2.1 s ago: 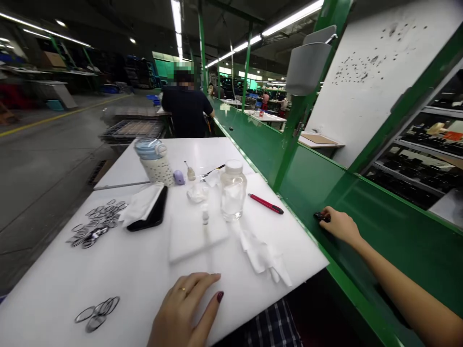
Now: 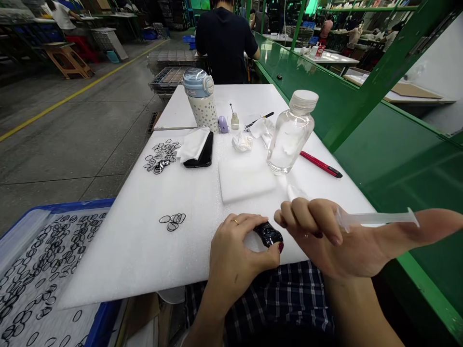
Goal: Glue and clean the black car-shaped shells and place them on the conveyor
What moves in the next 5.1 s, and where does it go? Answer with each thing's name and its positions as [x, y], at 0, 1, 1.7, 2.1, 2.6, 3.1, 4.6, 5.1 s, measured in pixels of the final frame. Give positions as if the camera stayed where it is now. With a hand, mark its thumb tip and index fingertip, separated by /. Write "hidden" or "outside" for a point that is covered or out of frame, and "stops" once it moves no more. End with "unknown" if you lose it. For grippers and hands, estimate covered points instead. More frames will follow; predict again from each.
clear glue syringe: [351, 221] [332, 224] [335, 233] [268, 149] [252, 157] stops
white wiping tissue: [295, 191] [295, 191] [295, 191] [295, 191] [308, 209] [308, 215] hidden [351, 231]
small black-rimmed oval piece: hidden hidden hidden hidden hidden hidden [168, 230] [151, 224]
left hand: [272, 244]/[272, 222] [273, 245]/[273, 225] [273, 244]/[272, 223] [270, 248]/[270, 222] [266, 247]/[260, 214] [253, 224]/[245, 204] [162, 227]/[168, 226] [154, 228]/[150, 225]
right hand: [420, 212]/[338, 241] [408, 203]/[328, 244] [412, 225]/[328, 255] [289, 115]/[262, 155] [300, 178]/[303, 188] [305, 186]/[316, 202] unknown

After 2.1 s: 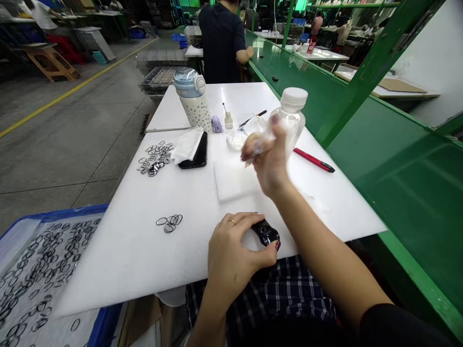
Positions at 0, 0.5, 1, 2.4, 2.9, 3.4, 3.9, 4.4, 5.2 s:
clear glue syringe: [260, 147] [246, 155] stops
white wiping tissue: [315, 204] [302, 204] [303, 209] hidden [343, 222] [313, 228] [308, 219] [252, 234] [266, 222]
small black-rimmed oval piece: hidden hidden hidden [164, 232] [146, 227] [235, 229] [240, 229] stops
left hand: [267, 243]/[266, 219] [263, 243]/[256, 211] [249, 222]/[241, 202] [158, 229]/[164, 228] [149, 231]/[146, 228] [230, 227]/[236, 221] [238, 226]/[245, 222] [245, 232]/[244, 225] [243, 234]/[243, 227]
right hand: [279, 112]/[254, 153] [293, 174]/[297, 184] [299, 182]/[310, 197] unknown

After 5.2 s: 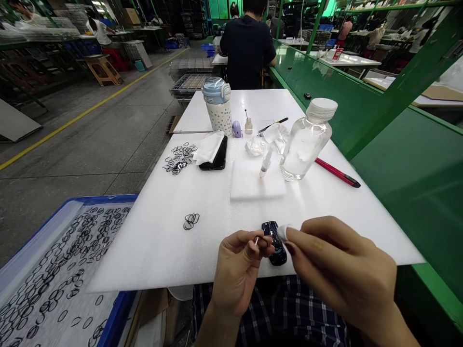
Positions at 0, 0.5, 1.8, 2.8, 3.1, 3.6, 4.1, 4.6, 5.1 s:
white wiping tissue: [284, 233] [304, 232] [299, 245] [299, 243] [312, 246] [289, 252] [323, 217] [328, 220] [328, 220]
small black-rimmed oval piece: [257, 241] [258, 243] [275, 238] [275, 238] hidden hidden hidden hidden hidden
left hand: [260, 243]/[260, 235] [262, 243]/[260, 235] [272, 249]/[275, 231] [268, 247]/[274, 230] [277, 260]/[288, 230] [269, 247]/[281, 232] [271, 244]/[282, 231] [270, 243]/[282, 231] [268, 247]/[281, 233]
right hand: [298, 245]/[286, 237] [315, 247]/[301, 242] [288, 242]/[283, 241] [287, 243]/[283, 242] [301, 241]/[294, 237] [291, 263]/[282, 254] [311, 240]/[314, 227] [287, 254]/[286, 243] [292, 259]/[291, 251]

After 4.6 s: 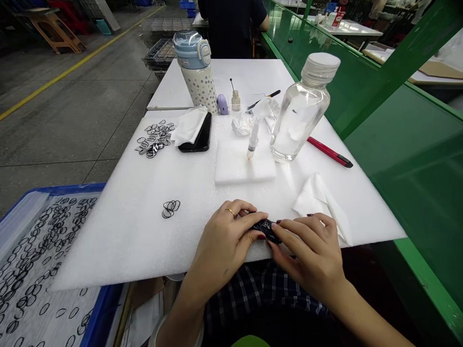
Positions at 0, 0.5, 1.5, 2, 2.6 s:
left hand: [257, 228]/[270, 215] [255, 233]/[269, 218] [255, 233]/[269, 218] [256, 234]/[261, 204] [237, 217]/[245, 206]
right hand: [274, 239]/[274, 228] [279, 244]/[279, 236] [282, 241]/[278, 237] [278, 238]/[277, 227] [267, 239]/[267, 216]

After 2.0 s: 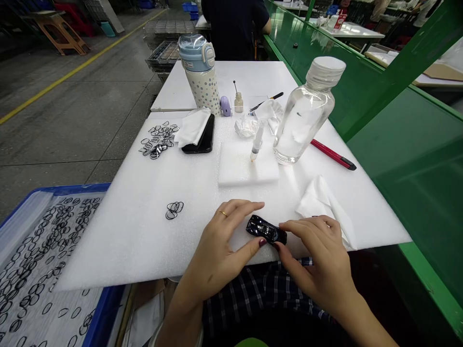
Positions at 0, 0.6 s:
left hand: [259, 236]/[265, 206] [241, 219]/[249, 208]
right hand: [282, 240]/[281, 229] [271, 241]/[271, 218]

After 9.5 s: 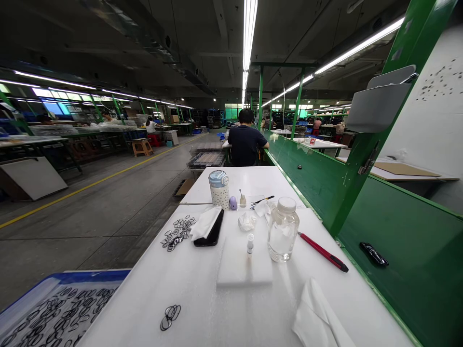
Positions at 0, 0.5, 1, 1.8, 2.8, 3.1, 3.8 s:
black car-shaped shell: [373, 254] [373, 254] [382, 260] [264, 340] [272, 340] stops
clear glue syringe: [250, 244] [250, 244] [250, 244] [250, 244] [296, 298] [312, 326] [305, 336]

